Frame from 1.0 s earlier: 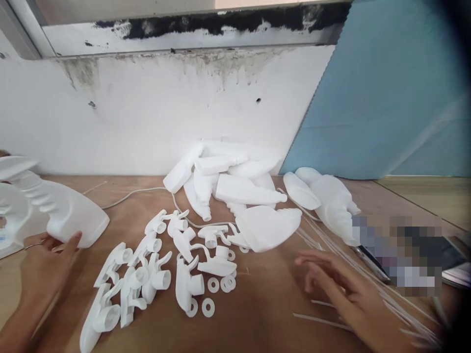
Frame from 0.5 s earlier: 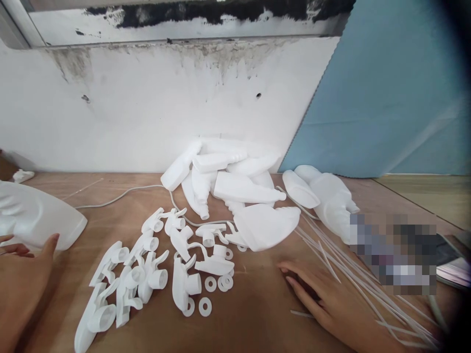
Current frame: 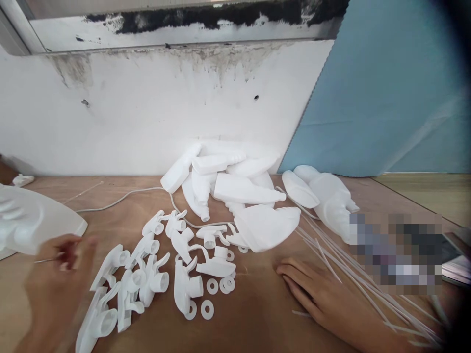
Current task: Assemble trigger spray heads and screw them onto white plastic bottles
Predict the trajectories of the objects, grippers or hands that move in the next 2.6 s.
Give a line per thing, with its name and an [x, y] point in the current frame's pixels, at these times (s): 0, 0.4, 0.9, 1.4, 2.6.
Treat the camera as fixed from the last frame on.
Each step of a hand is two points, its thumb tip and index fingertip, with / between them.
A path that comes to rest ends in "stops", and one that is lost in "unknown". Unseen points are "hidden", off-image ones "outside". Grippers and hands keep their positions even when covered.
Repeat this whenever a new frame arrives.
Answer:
white trigger spray head: [216, 266] [223, 266] [224, 266] [245, 304] [242, 314]
small white ring washer: hidden hidden hidden [257, 276] [243, 309]
left hand: [113, 243]/[102, 243] [222, 277]/[222, 244] [215, 275]/[221, 269] [238, 309]/[240, 300] [235, 315]/[244, 310]
right hand: [290, 280]/[276, 275] [254, 284]/[239, 261] [259, 284]/[241, 270] [261, 278]/[256, 277] [244, 329]/[237, 316]

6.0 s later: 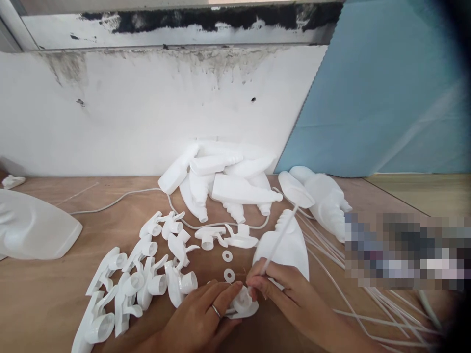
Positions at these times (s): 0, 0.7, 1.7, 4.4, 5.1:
white plastic bottle: [283, 250] [283, 250] [283, 250] [298, 269] [305, 268]
white trigger spray head: [243, 305] [242, 301] [242, 303] hidden [326, 182]
thin white dip tube: [280, 238] [253, 230] [260, 219] hidden hidden
left hand: [240, 321]/[243, 286] [238, 317]/[243, 279] [230, 315]/[227, 312] [291, 328]/[265, 287] [293, 324]/[261, 287]
right hand: [251, 276]/[255, 295] [239, 258]/[247, 274] [239, 279]/[248, 287] unknown

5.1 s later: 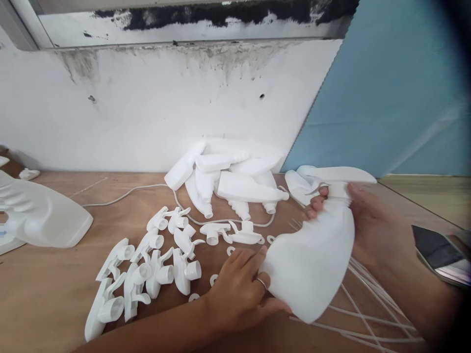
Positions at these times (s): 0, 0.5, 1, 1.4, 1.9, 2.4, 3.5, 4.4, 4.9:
white plastic bottle: [311, 263] [265, 276] [257, 285] [255, 287] [250, 288] [248, 294] [241, 305] stops
white trigger spray head: [336, 178] [285, 193] [269, 210] [265, 206] [262, 205] [250, 197] [229, 214] stops
left hand: [297, 318]/[265, 282] [247, 212]/[239, 178] [237, 212]/[245, 191] [233, 210]/[241, 193] [232, 207]/[244, 189] [229, 198]/[234, 186] [221, 211]/[229, 204] [217, 211]/[226, 208] [218, 213]/[226, 209]
right hand: [350, 185]/[326, 191] [295, 215]/[268, 226] [289, 237]/[259, 253] [270, 231]/[244, 220] [258, 227]/[240, 235] [257, 208]/[236, 226] [231, 219]/[223, 233] [228, 227]/[223, 235] [232, 217]/[219, 239]

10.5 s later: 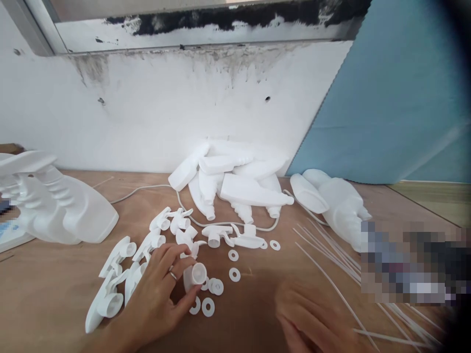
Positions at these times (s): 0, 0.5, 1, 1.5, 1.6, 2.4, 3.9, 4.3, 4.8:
white trigger spray head: [194, 276] [234, 287] [234, 288] [236, 293] [236, 295] [236, 293] [229, 276] [229, 276] [232, 284]
thin white dip tube: hidden hidden hidden hidden hidden hidden hidden [263, 279] [343, 277]
small white ring washer: [235, 275] [250, 276] [262, 273] hidden hidden hidden hidden hidden hidden
left hand: [192, 280]/[199, 265] [232, 303]/[238, 281] [231, 306]/[241, 279] [236, 314]/[247, 285] [237, 319]/[246, 281] [233, 312]/[250, 296] [225, 296]/[235, 273] [225, 297]/[233, 266] [233, 310]/[241, 268]
right hand: [263, 307]/[254, 296] [252, 281]/[241, 276] [265, 277]/[257, 274] [252, 306]/[231, 290] [252, 307]/[232, 291] [247, 307]/[232, 293] [317, 297]/[296, 297] [278, 284]/[271, 288] [288, 235]/[279, 229]

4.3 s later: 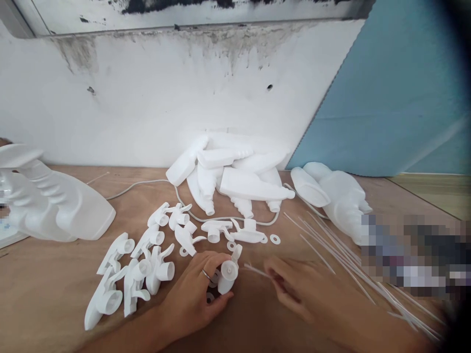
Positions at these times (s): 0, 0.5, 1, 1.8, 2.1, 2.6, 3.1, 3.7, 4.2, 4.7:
white trigger spray head: [229, 272] [232, 280] [234, 281] [233, 286] [233, 283] [233, 283] [232, 285] [232, 284] [233, 262] [294, 281]
thin white dip tube: [263, 274] [349, 273] [308, 231] [306, 272] [301, 245] [281, 227] [277, 231] [262, 224] [254, 200] [263, 203]
left hand: [225, 292]/[233, 262] [233, 305]/[241, 264] [236, 309]/[245, 264] [239, 312]/[248, 265] [241, 315]/[247, 263] [243, 318]/[248, 259] [241, 315]/[246, 262] [238, 311]/[242, 257] [230, 278]/[223, 254] [211, 214]/[205, 202]
right hand: [279, 279]/[272, 283] [291, 231]/[281, 225] [260, 260]/[252, 270] [241, 276]/[238, 286] [238, 274]/[241, 286] [239, 276]/[236, 285] [236, 274]/[240, 288] [235, 276]/[233, 283] [257, 255]/[255, 235] [291, 286]/[296, 283]

